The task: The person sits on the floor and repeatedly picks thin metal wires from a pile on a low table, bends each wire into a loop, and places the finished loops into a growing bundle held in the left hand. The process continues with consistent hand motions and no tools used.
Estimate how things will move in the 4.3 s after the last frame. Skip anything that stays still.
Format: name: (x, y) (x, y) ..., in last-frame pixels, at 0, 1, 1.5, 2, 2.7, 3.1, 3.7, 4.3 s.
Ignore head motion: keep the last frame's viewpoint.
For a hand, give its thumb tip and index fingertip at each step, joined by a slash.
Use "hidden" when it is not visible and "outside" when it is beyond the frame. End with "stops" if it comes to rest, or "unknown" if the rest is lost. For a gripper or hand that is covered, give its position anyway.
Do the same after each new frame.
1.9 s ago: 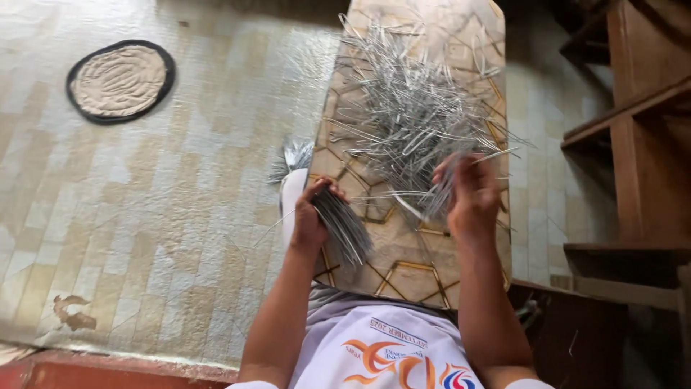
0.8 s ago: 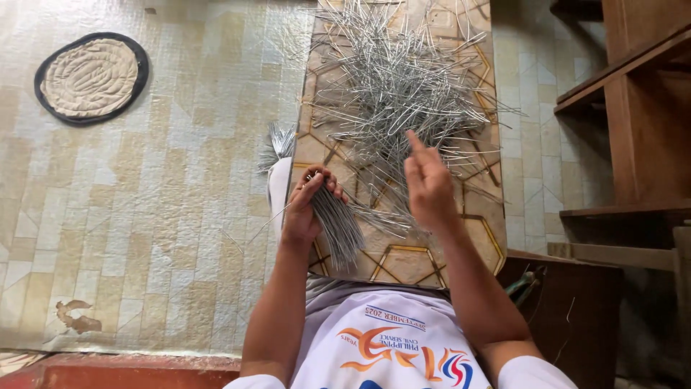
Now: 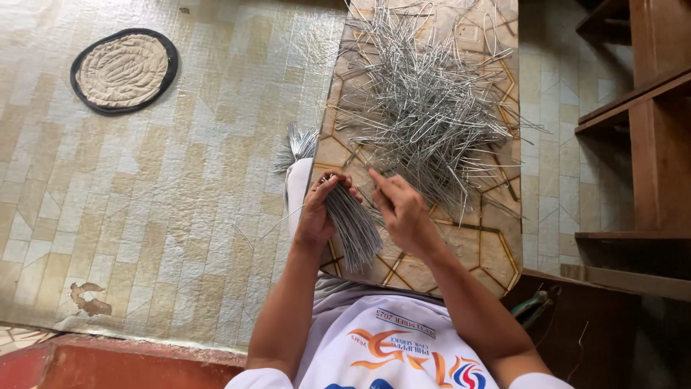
bundle of looped metal wires: (352, 224) (336, 240) stops
left hand: (333, 178)/(341, 176) (328, 198)/(331, 192) (329, 202)/(334, 197) stops
right hand: (374, 197)/(368, 176) (354, 237)/(350, 212) (379, 192)/(373, 181) (401, 229)/(404, 224) (412, 235)/(417, 231) (399, 228)/(405, 221) (426, 217)/(420, 214) (408, 221)/(399, 220)

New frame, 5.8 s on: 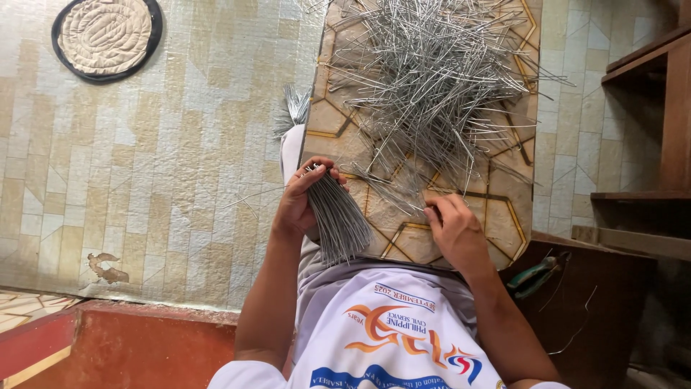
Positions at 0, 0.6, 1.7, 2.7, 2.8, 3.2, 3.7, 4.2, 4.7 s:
thin looped wire: hidden (410, 193) (460, 195) (357, 203) hidden hidden hidden hidden hidden
thin looped wire: hidden hidden hidden hidden hidden hidden (451, 199) (475, 175) (382, 137)
right hand: (428, 209)/(427, 204) (419, 205)/(422, 199) (477, 196)/(481, 197) (371, 221)/(368, 220) (372, 224)/(369, 223) (443, 207)/(448, 202) (465, 212)/(468, 205) (502, 164)/(499, 157) (388, 149)/(384, 132)

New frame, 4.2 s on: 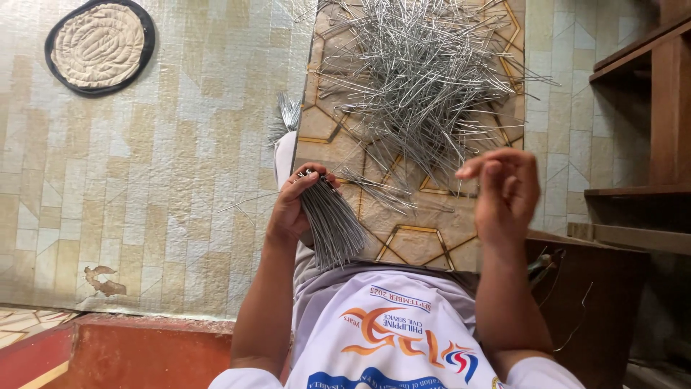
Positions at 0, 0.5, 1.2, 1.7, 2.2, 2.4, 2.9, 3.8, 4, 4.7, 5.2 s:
thin looped wire: (461, 175) (370, 141) (338, 176) hidden hidden hidden hidden hidden hidden hidden hidden
thin looped wire: hidden hidden hidden hidden (437, 206) (440, 197) (435, 188) (353, 209) (353, 207) hidden hidden
right hand: (487, 163)/(484, 157) (376, 153)/(372, 136) (338, 190)/(336, 159) (404, 191)/(402, 175) (448, 214)/(450, 209) (472, 211)/(470, 201) (439, 196)/(439, 193) (368, 228)/(360, 226) (369, 232)/(361, 221) (362, 229)/(364, 194) (346, 221)/(343, 185)

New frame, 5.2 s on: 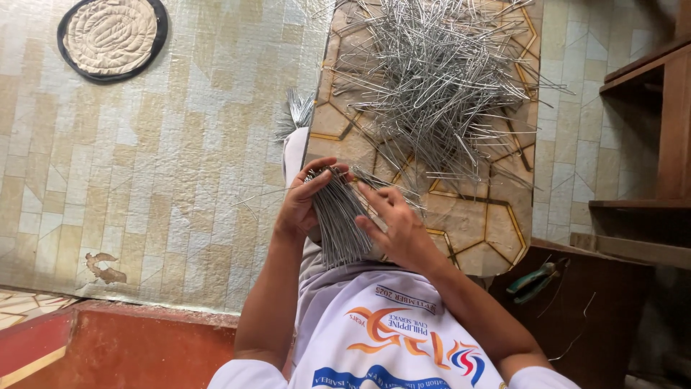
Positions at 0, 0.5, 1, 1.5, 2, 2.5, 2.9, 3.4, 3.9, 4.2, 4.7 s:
small bunch of loose wires: (387, 188) (387, 188) (387, 188) (391, 181) (435, 170) (383, 163) (354, 195) hidden hidden hidden hidden
left hand: (328, 176)/(333, 161) (327, 174)/(326, 164) (322, 171)/(322, 162) (323, 172)/(325, 162) (324, 171)/(326, 163) (325, 172)/(326, 163) (325, 173)/(330, 161) (326, 175)/(329, 166) (329, 178)/(335, 163) (327, 176)/(343, 167) (304, 156)/(338, 166)
right hand: (358, 219)/(357, 184) (345, 229)/(347, 182) (405, 220)/(386, 199) (404, 191)/(404, 188) (439, 181)/(439, 176) (390, 164)/(387, 162) (365, 206)/(363, 207) (391, 206)/(388, 206) (335, 162)/(343, 167) (330, 140)/(337, 157) (371, 189)/(369, 186)

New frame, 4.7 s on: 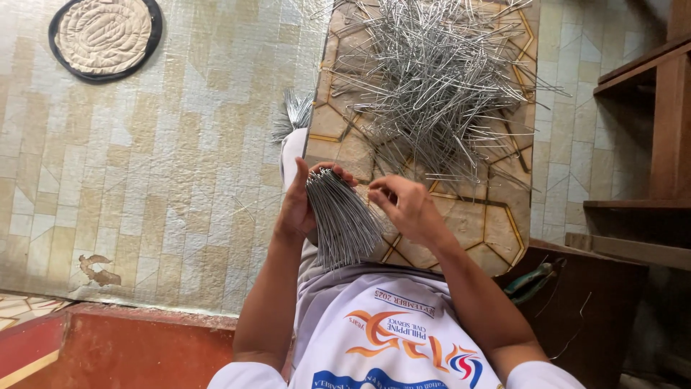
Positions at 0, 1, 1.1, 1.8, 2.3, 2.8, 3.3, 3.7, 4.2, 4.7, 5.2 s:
thin looped wire: hidden hidden hidden hidden hidden hidden hidden (394, 175) (385, 160) (396, 168) (379, 158)
left hand: (304, 158)/(338, 168) (317, 169)/(333, 170) (316, 169)/(333, 170) (315, 167)/(332, 170) (315, 166)/(333, 168) (323, 173)/(338, 164) (357, 214)/(362, 199) (324, 194)/(334, 184) (315, 159)/(320, 149) (319, 158)/(325, 145) (320, 159)/(325, 145)
right hand: (371, 191)/(369, 188) (394, 205)/(398, 204) (394, 204)/(399, 204) (388, 163)/(384, 164) (384, 194)/(380, 193) (378, 213)/(374, 211) (393, 200)/(400, 177) (400, 194)/(405, 182) (406, 182)/(408, 181) (416, 171)/(410, 169) (393, 168)/(388, 166)

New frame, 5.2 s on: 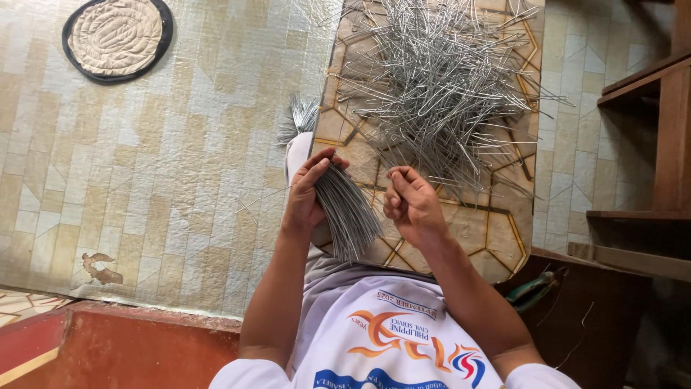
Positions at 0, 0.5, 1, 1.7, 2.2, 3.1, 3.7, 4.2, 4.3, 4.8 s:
thin looped wire: (383, 164) (366, 195) hidden hidden hidden hidden hidden hidden hidden hidden
right hand: (397, 174)/(392, 172) (388, 220)/(384, 217) (406, 215)/(410, 209) (412, 201)/(415, 204) (400, 178)/(391, 183) (393, 226)/(389, 233) (413, 194)/(421, 188) (434, 202)/(437, 205) (436, 203)/(439, 206) (432, 195)/(429, 199)

